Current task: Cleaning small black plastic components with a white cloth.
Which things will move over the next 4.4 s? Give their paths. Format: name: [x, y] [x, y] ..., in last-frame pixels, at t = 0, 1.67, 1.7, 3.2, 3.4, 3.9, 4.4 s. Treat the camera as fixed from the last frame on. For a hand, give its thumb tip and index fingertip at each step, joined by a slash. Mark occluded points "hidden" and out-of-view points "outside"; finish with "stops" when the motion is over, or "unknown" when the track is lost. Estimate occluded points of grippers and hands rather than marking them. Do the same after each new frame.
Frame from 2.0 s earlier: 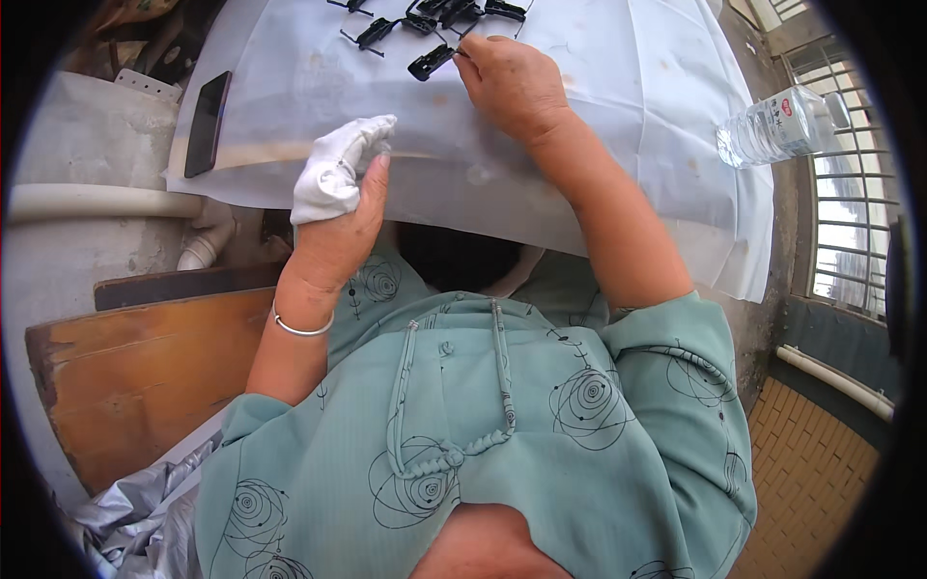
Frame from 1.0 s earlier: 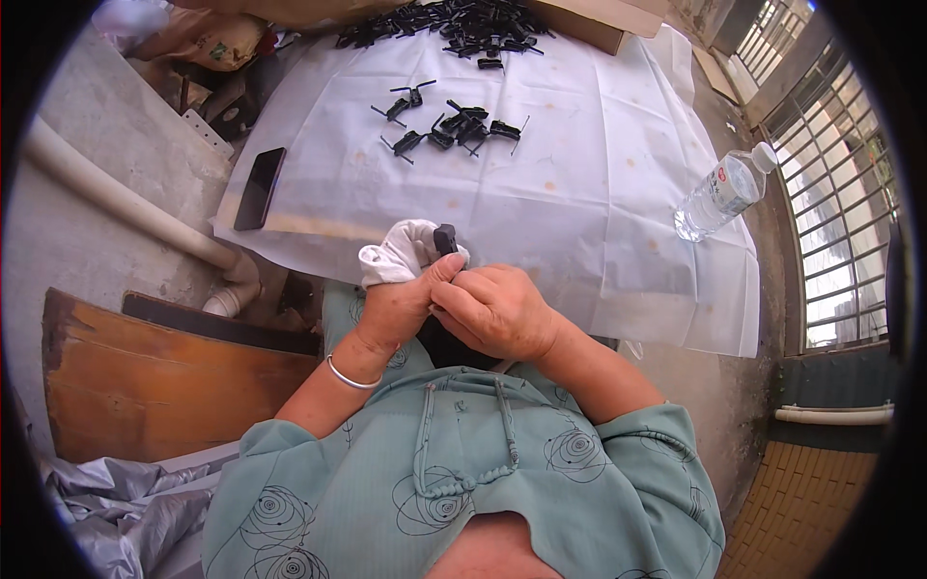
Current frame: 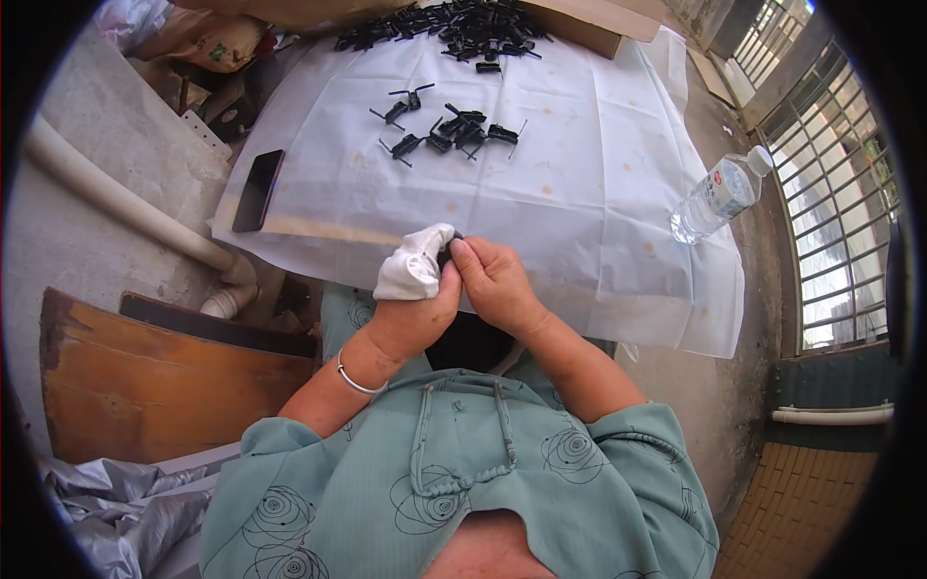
white cloth: [413, 265] [328, 122] [330, 110] [454, 174] [444, 201] [402, 190] [423, 263]
bunch of black plastic components: hidden [482, 24] [482, 24] [517, 162] [508, 171] [488, 168] [488, 168]
left hand: [453, 257]/[448, 230] [371, 122]/[356, 99] [371, 109]/[354, 89] [482, 192]/[507, 175] [472, 204]/[495, 197] [457, 188]/[459, 177] [453, 262]/[457, 252]
right hand: [454, 244]/[452, 263] [554, 148]/[559, 154] [558, 138]/[562, 144] [561, 170]/[553, 179] [583, 184]/[576, 187] [543, 182]/[535, 182] [481, 273]/[478, 247]

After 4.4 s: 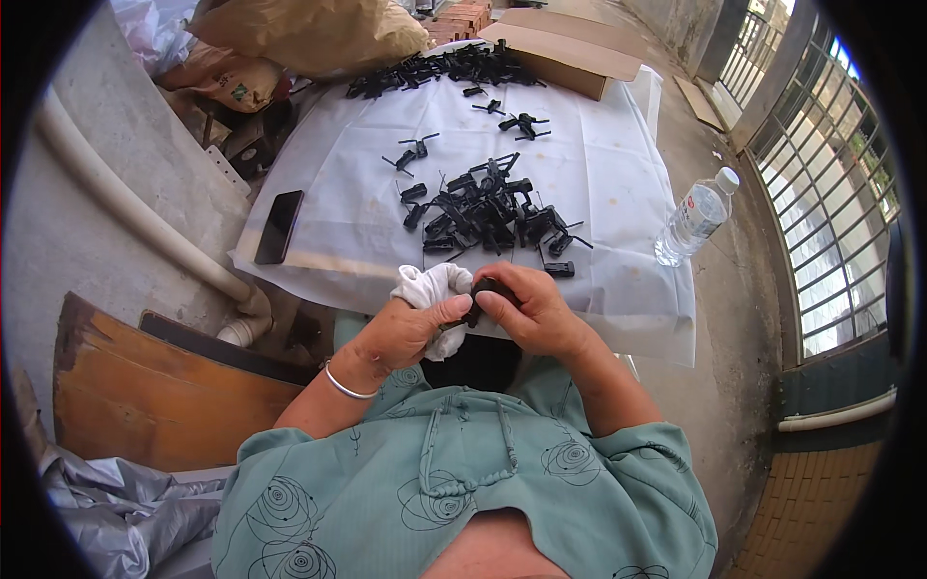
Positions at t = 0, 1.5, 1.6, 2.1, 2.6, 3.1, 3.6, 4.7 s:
white cloth: [432, 291] [430, 293] [424, 286] [431, 297] [443, 308] [439, 288] [450, 290] [431, 289]
black plastic component: [485, 297] [469, 284] [461, 279] [464, 295] [471, 301] hidden hidden hidden
black plastic component: [559, 269] [559, 269] [559, 269] [559, 269] [559, 269] [522, 278] [500, 294] [467, 284]
left hand: [457, 290]/[461, 281] [471, 297]/[467, 269] [467, 291]/[464, 263] [464, 307]/[477, 278] [472, 315]/[479, 292] [469, 285]/[479, 282] [490, 300]/[495, 278] [469, 296]/[471, 269]
right hand: [481, 299]/[478, 277] [477, 288]/[471, 301] [479, 289]/[475, 297] [475, 299]/[479, 301] [474, 308]/[479, 320] [538, 290]/[536, 270] [493, 294]/[506, 291] [494, 316]/[492, 308]

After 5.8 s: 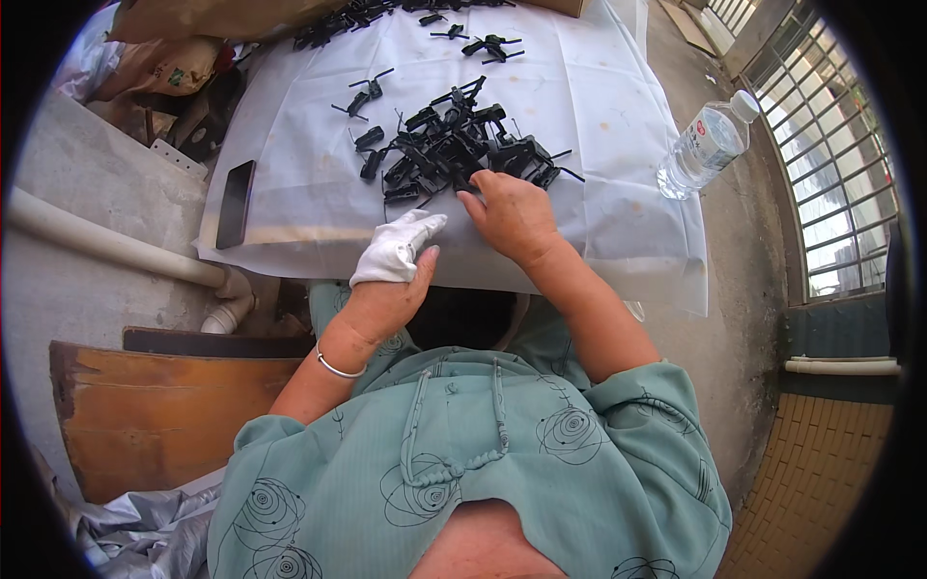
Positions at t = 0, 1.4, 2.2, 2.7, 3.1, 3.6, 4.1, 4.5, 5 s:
white cloth: [394, 249] [409, 261] [393, 241] [414, 252] [411, 263] [416, 247] [422, 224] [386, 201] [379, 231]
black plastic component: hidden [447, 246] [433, 231] [445, 248] [448, 266] hidden hidden hidden hidden
black plastic component: hidden hidden hidden hidden hidden hidden hidden [415, 185] [419, 228]
left hand: [431, 247]/[436, 220] [449, 258]/[450, 229] [437, 239]/[439, 210] [453, 262]/[462, 235] [448, 271]/[453, 239] [454, 246]/[464, 232] [459, 220]/[473, 205] [436, 187]/[431, 164] [445, 225]/[434, 225]
right hand: [467, 198]/[478, 194] [454, 243]/[458, 256] [469, 261]/[469, 254] [466, 256]/[476, 260] [489, 234]/[500, 237] [533, 195]/[538, 187] [559, 180]/[545, 184] [499, 170]/[494, 176] [444, 274]/[445, 262]

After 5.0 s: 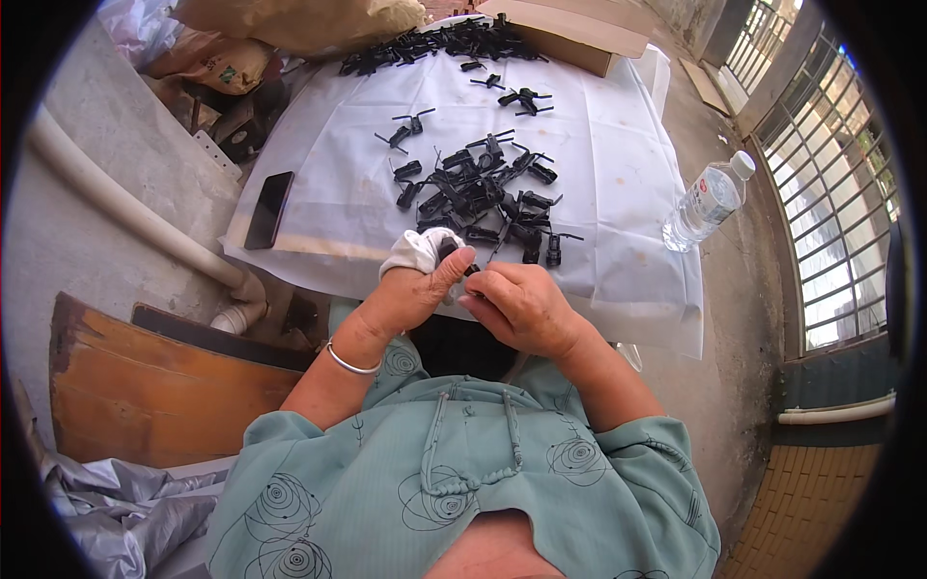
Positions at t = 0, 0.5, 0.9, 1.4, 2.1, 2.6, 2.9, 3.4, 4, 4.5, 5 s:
white cloth: [413, 252] [413, 271] [427, 284] [429, 290] [432, 281] [440, 288] [422, 279] [441, 289] [429, 279] [429, 278] [439, 281]
black plastic component: [450, 253] [457, 265] [472, 285] [464, 284] [463, 282] [466, 283] hidden hidden hidden hidden hidden
black plastic component: [532, 248] [532, 248] [532, 248] [532, 248] [532, 248] [532, 248] [533, 252] [496, 293] [481, 275] [474, 273] [476, 281]
left hand: [474, 254]/[462, 254] [460, 270]/[454, 245] [476, 296]/[478, 274] [472, 289]/[473, 261] [465, 297]/[482, 267] [468, 297]/[477, 274] [460, 289]/[467, 258] [479, 304]/[495, 271] [476, 294]/[484, 270] [472, 281]/[471, 251] [474, 290]/[486, 264]
right hand: [468, 297]/[472, 285] [456, 301]/[478, 293] [475, 273]/[490, 286] [474, 280]/[475, 291] [470, 300]/[485, 300] [473, 290]/[480, 302] [514, 266]/[529, 272] [495, 305]/[500, 280] [487, 275]/[496, 284] [480, 275]/[481, 288] [482, 290]/[488, 291]

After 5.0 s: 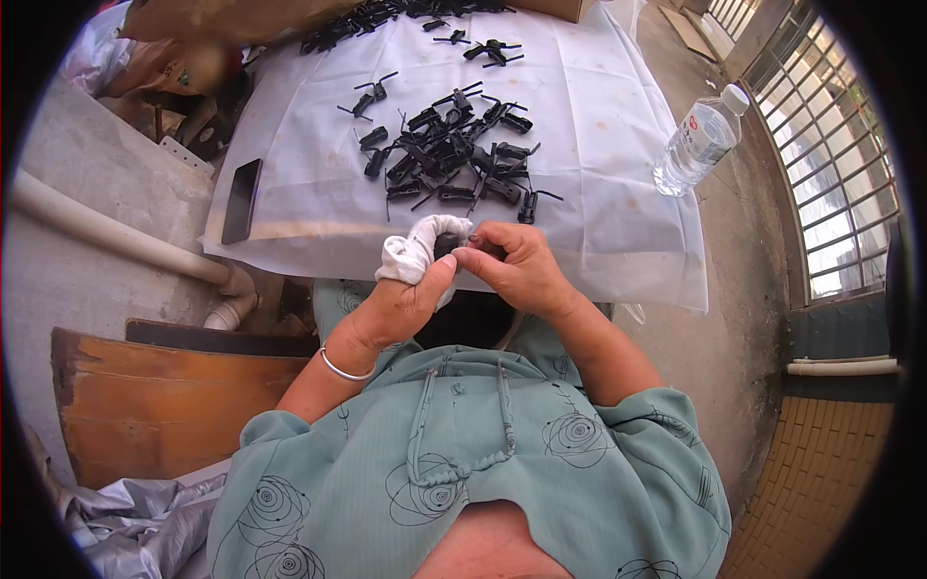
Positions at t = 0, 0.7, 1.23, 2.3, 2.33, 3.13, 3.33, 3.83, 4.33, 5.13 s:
white cloth: [413, 250] [423, 257] [432, 266] [425, 256] [424, 257] [411, 247] [416, 253] [414, 259] [404, 240] [421, 264]
black plastic component: [527, 207] [527, 207] [527, 207] [491, 264] [491, 265] [462, 240] [468, 263] [452, 250] [436, 230] [453, 253]
left hand: [450, 256]/[461, 226] [453, 264]/[463, 238] [460, 268]/[467, 245] [463, 271]/[474, 265] [461, 274]/[474, 270] [454, 252]/[456, 224] [462, 260]/[464, 231] [456, 259]/[456, 231] [445, 240]/[448, 206] [457, 273]/[463, 245]
right hand: [460, 255]/[468, 255] [456, 258]/[466, 273] [464, 262]/[472, 274] [488, 270]/[506, 284] [489, 271]/[506, 287] [455, 273]/[470, 259] [462, 239]/[482, 251] [460, 252]/[459, 266] [476, 264]/[475, 256] [461, 257]/[471, 271]

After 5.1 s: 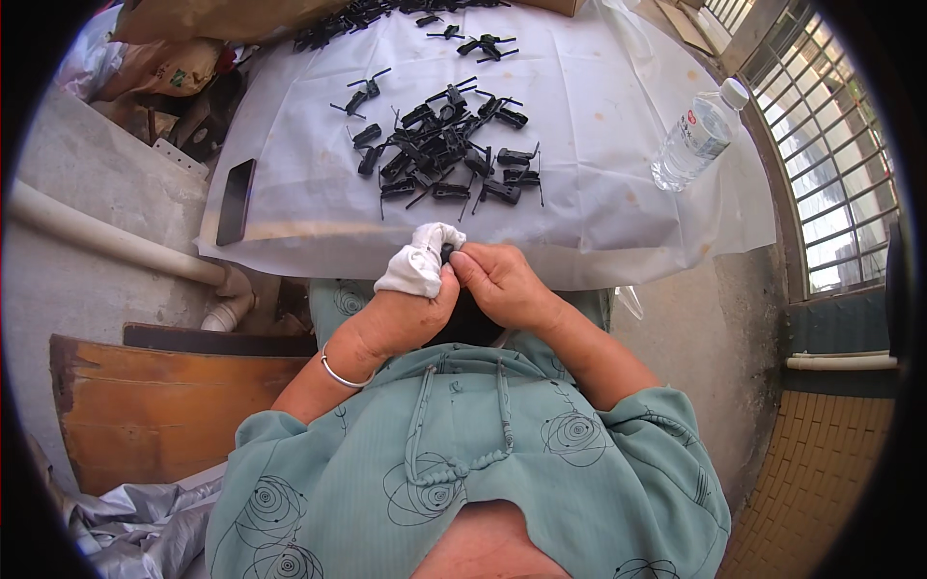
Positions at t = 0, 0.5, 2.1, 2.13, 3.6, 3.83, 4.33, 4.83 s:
white cloth: [416, 263] [396, 246] [405, 254] [405, 254] [393, 255] [393, 256] [404, 231] [401, 243]
black plastic component: [501, 191] [494, 211] [446, 241] [447, 241] [416, 244] [423, 255] hidden hidden
black plastic component: [479, 165] [479, 165] [479, 165] [479, 165] [479, 165] [479, 165] [456, 220] [451, 230]
left hand: [452, 271]/[458, 243] [434, 238]/[442, 225] [451, 257]/[451, 229] [451, 257]/[450, 228] [424, 258]/[430, 231] [438, 264]/[440, 238] [453, 235]/[452, 209] [452, 249]/[457, 220]
right hand: [456, 256]/[466, 269] [500, 220]/[506, 199] [457, 246]/[470, 261] [457, 246]/[470, 264] [429, 250]/[438, 266] [471, 190]/[478, 191] [455, 226]/[466, 228] [456, 225]/[472, 235]

